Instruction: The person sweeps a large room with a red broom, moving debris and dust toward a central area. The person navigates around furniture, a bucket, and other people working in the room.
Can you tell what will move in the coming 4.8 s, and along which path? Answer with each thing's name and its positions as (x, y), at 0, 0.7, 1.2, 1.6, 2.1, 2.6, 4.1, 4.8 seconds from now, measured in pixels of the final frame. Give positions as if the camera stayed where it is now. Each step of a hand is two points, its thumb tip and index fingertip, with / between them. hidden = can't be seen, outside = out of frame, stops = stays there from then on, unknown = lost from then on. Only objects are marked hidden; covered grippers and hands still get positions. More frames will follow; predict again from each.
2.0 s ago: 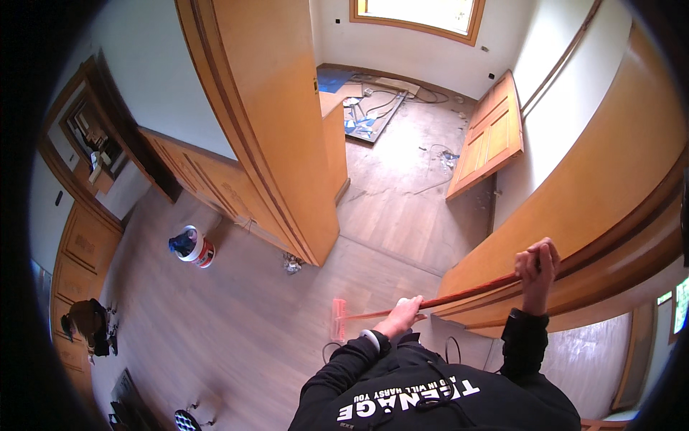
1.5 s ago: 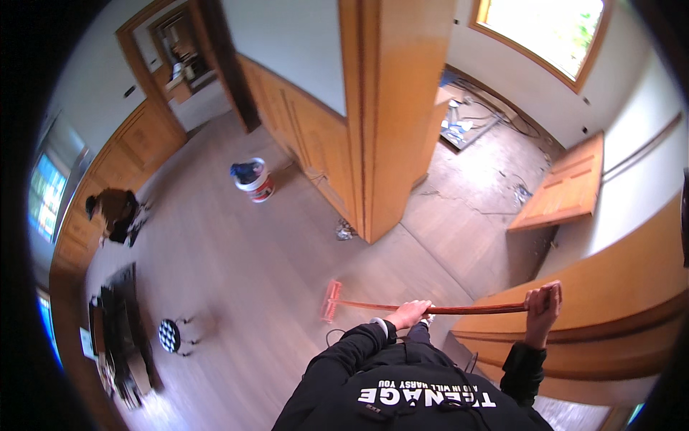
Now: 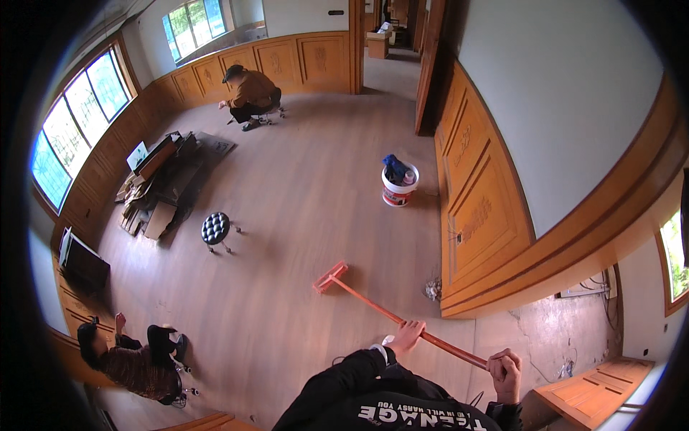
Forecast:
red long-handled broom: (398, 321) (353, 265) (316, 234) (316, 221) (326, 190) (324, 184) (353, 130) (373, 116)
left hand: (415, 336)/(420, 328) (378, 290)/(377, 274) (337, 267)/(340, 245) (341, 255)/(344, 233) (348, 226)/(350, 201) (347, 219)/(340, 199) (361, 158)/(355, 147) (375, 143)/(374, 136)
right hand: (503, 358)/(492, 362) (428, 285)/(419, 289) (363, 243)/(356, 249) (374, 222)/(365, 228) (386, 168)/(379, 174) (376, 167)/(373, 173) (402, 101)/(395, 104) (418, 89)/(413, 91)

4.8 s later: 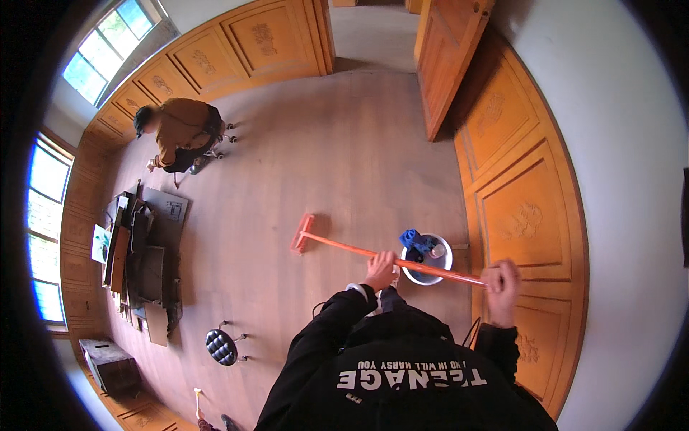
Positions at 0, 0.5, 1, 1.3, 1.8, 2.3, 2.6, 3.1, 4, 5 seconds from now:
red long-handled broom: (396, 262) (421, 226) (415, 204) (387, 193) (412, 175) (355, 162) (401, 153) (319, 152) (389, 84) (400, 70)
left hand: (398, 274)/(394, 256) (424, 248)/(417, 222) (415, 221)/(414, 209) (394, 213)/(392, 196) (414, 200)/(419, 186) (366, 190)/(365, 169) (409, 183)/(417, 166) (335, 178)/(327, 160) (394, 110)/(395, 105) (399, 97)/(402, 91)
right hand: (507, 263)/(497, 274) (536, 220)/(527, 225) (527, 190)/(518, 198) (490, 191)/(484, 193) (520, 155)/(515, 156) (445, 145)/(440, 144) (518, 123)/(507, 123) (376, 137)/(374, 143) (468, 44)/(460, 45) (459, 47)/(452, 49)

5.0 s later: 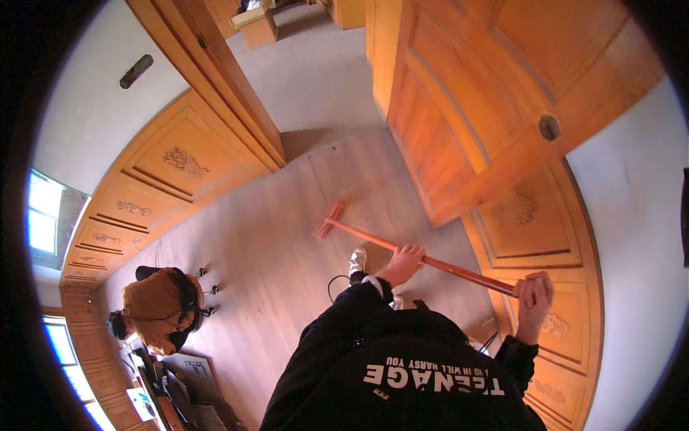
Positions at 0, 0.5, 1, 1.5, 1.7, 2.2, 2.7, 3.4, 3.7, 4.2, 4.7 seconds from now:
red long-handled broom: (426, 260) (383, 219) (394, 190) (379, 131) (403, 100) (380, 82) (330, 65) (301, 51) (290, 40) (271, 45) (274, 41)
left hand: (421, 267)/(422, 255) (390, 237)/(388, 213) (397, 213)/(397, 198) (381, 162)/(377, 147) (401, 130)/(402, 122) (382, 103)/(383, 93) (343, 84)/(345, 78) (319, 67)/(320, 58) (308, 52)/(309, 42) (292, 55)/(288, 47) (288, 50)/(284, 49)
right hand: (538, 277)/(528, 283) (490, 217)/(482, 220) (507, 176)/(495, 178) (463, 85)/(454, 88) (485, 50)/(476, 51) (438, 60)/(437, 64) (371, 48)/(369, 52) (343, 21)/(340, 23) (325, 7)/(323, 10) (299, 16)/(299, 19) (298, 6)/(298, 8)

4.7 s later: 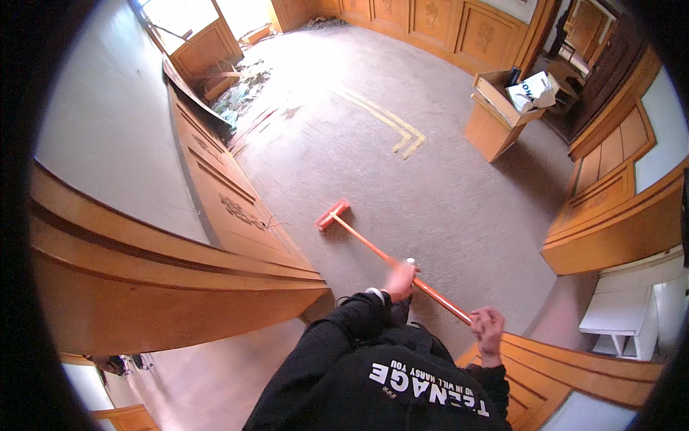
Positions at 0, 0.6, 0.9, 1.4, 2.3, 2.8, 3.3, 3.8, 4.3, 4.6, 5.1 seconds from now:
red long-handled broom: (403, 273) (449, 214) (417, 187) (447, 161) (413, 133) (366, 105) (365, 90) (380, 68) (351, 59) (356, 54) (324, 58)
left hand: (412, 284)/(416, 273) (464, 234)/(468, 228) (439, 212)/(440, 199) (462, 177)/(463, 169) (426, 149)/(427, 148) (389, 119)/(387, 112) (398, 103)/(393, 93) (405, 87)/(398, 73) (386, 75)/(375, 62) unknown
right hand: (483, 310)/(474, 316) (543, 226)/(536, 232) (490, 197)/(485, 204) (518, 150)/(515, 155) (481, 116)/(478, 119) (422, 90)/(413, 92) (413, 84)/(406, 85) (430, 53)/(422, 56) (387, 57)/(380, 59) (399, 51)/(391, 54) (356, 48)/(353, 52)

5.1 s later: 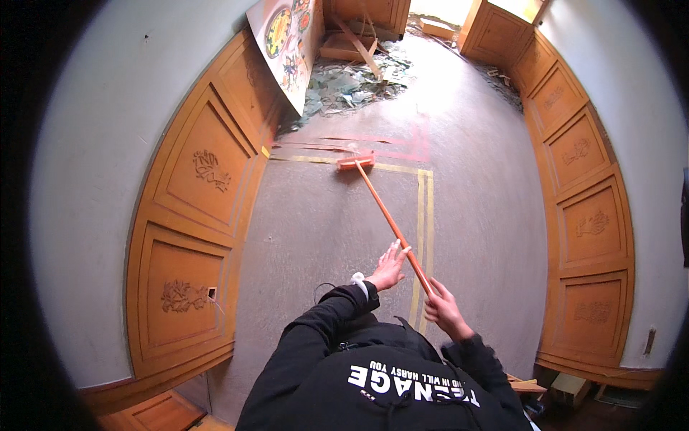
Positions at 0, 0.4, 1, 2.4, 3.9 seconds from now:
red long-handled broom: (397, 232) (383, 203) (385, 205) (455, 236) (510, 211)
left hand: (402, 277)/(410, 248) (386, 264)/(393, 237) (373, 257)/(378, 233) (456, 263)/(463, 245) (505, 234)/(504, 227)
right hand: (430, 295)/(430, 280) (415, 265)/(416, 254) (418, 274)/(420, 260) (513, 305)/(505, 304) (566, 255)/(562, 253)

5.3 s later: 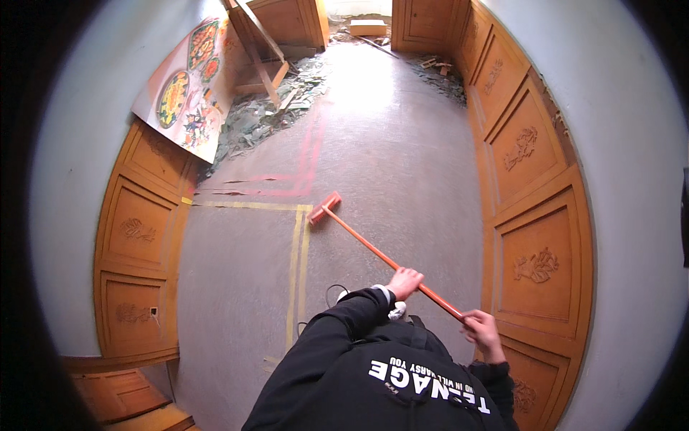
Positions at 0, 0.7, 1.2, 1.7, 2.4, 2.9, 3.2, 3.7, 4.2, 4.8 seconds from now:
red long-handled broom: (396, 267) (378, 233) (364, 180) (322, 151) (312, 141) (302, 128) (324, 138) (383, 175) (481, 200) (511, 217)
left hand: (417, 290)/(418, 282) (399, 257)/(404, 249) (374, 218)/(366, 191) (364, 215)/(355, 191) (343, 222)/(332, 204) (342, 221)/(333, 206) (350, 209)/(339, 186) (392, 206)/(394, 182) (484, 230)/(485, 224) (510, 247)/(514, 243)
right hand: (467, 319)/(462, 318) (446, 290)/(437, 274) (434, 219)/(425, 209) (369, 174)/(365, 168) (350, 157)/(348, 152) (337, 139)/(334, 138) (373, 165)/(365, 166) (446, 202)/(437, 203) (560, 229)/(551, 230) (576, 273)/(570, 271)

